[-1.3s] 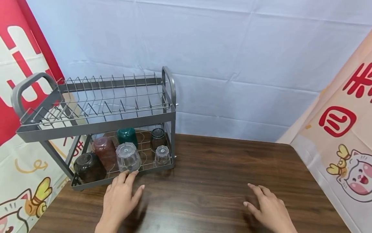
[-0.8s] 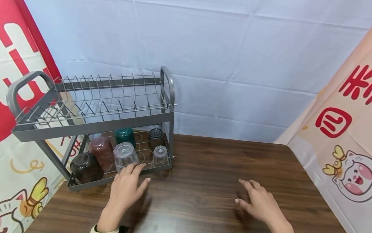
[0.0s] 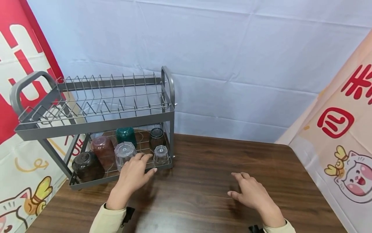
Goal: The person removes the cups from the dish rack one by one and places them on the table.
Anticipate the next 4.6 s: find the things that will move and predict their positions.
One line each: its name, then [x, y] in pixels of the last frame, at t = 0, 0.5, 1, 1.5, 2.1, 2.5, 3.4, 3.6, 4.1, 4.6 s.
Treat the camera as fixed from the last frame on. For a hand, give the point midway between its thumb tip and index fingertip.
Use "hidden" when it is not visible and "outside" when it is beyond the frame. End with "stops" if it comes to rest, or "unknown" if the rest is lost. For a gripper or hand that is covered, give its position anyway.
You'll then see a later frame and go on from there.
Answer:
small clear glass: [161, 155] [161, 155] [161, 155] [161, 155] [161, 155] [164, 152] [164, 150] [164, 149] [163, 154] [169, 162]
left hand: [158, 161] [160, 158] [164, 152] [167, 151] [169, 151] [171, 150] [172, 148] [171, 146] [171, 149] [175, 154]
right hand: [233, 184] [228, 179] [222, 177] [218, 173] [212, 171] [206, 171] [199, 166] [199, 164] [197, 167] [193, 170]

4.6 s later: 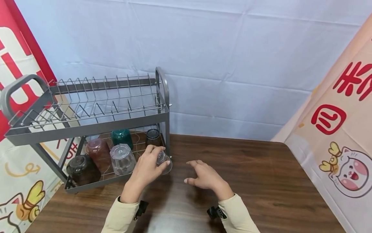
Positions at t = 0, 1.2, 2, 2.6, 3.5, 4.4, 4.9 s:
small clear glass: [164, 162] [179, 169] [182, 172] [184, 169] [182, 165] [183, 159] [184, 155]
left hand: [172, 155] [180, 166] [182, 168] [172, 164] [167, 157] [164, 147] [164, 142]
right hand: [190, 171] [191, 164] [191, 165] [191, 164] [186, 160] [184, 154] [184, 151]

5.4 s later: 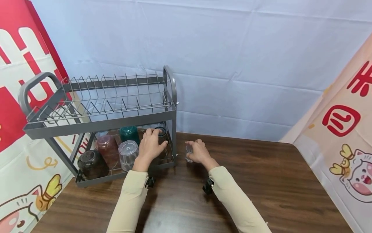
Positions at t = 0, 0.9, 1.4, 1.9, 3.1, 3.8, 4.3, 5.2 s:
small smoky dark glass: [162, 136] [162, 135] [163, 134] [164, 134] [162, 135] [162, 139] [161, 142] [164, 148]
left hand: [168, 136] [168, 133] [168, 133] [169, 131] [167, 132] [168, 137] [167, 140] [170, 145]
right hand: [191, 148] [189, 146] [190, 147] [190, 148] [190, 152] [193, 157] [193, 159] [193, 163]

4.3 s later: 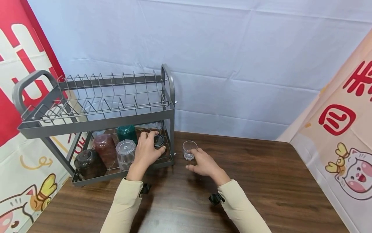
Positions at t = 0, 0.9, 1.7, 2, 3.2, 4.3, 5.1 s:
small smoky dark glass: [159, 142] [162, 147] [164, 153] [166, 154] [183, 160] [187, 165] [191, 166]
left hand: [165, 140] [168, 144] [170, 150] [171, 151] [181, 161] [185, 165] [179, 166]
right hand: [191, 159] [191, 162] [193, 161] [194, 160] [199, 155] [198, 159] [199, 160]

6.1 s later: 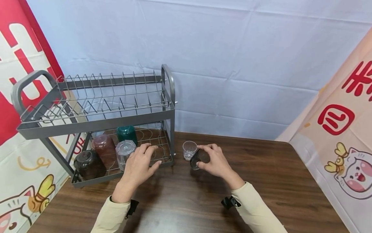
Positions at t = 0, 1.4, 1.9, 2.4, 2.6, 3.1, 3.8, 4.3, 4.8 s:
small smoky dark glass: [198, 160] [204, 153] stops
large clear faceted tumbler: [125, 153] [125, 153] [131, 154] stops
left hand: [163, 154] [148, 148] [145, 147] [142, 148] [141, 147] [139, 147] [139, 146] [139, 143] [141, 144]
right hand: [202, 155] [206, 147] [207, 146] [206, 145] stops

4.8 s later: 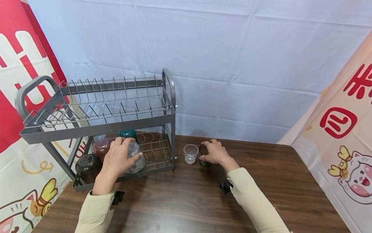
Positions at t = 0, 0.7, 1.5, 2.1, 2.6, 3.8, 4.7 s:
large clear faceted tumbler: [135, 157] [142, 160] [150, 161] [157, 162] [163, 162] [179, 170] [180, 171]
left hand: [142, 147] [149, 149] [155, 154] [159, 159] [161, 161] [174, 167] [176, 169]
right hand: [205, 150] [205, 155] [203, 158] [201, 161] [201, 160] [193, 164] [193, 165]

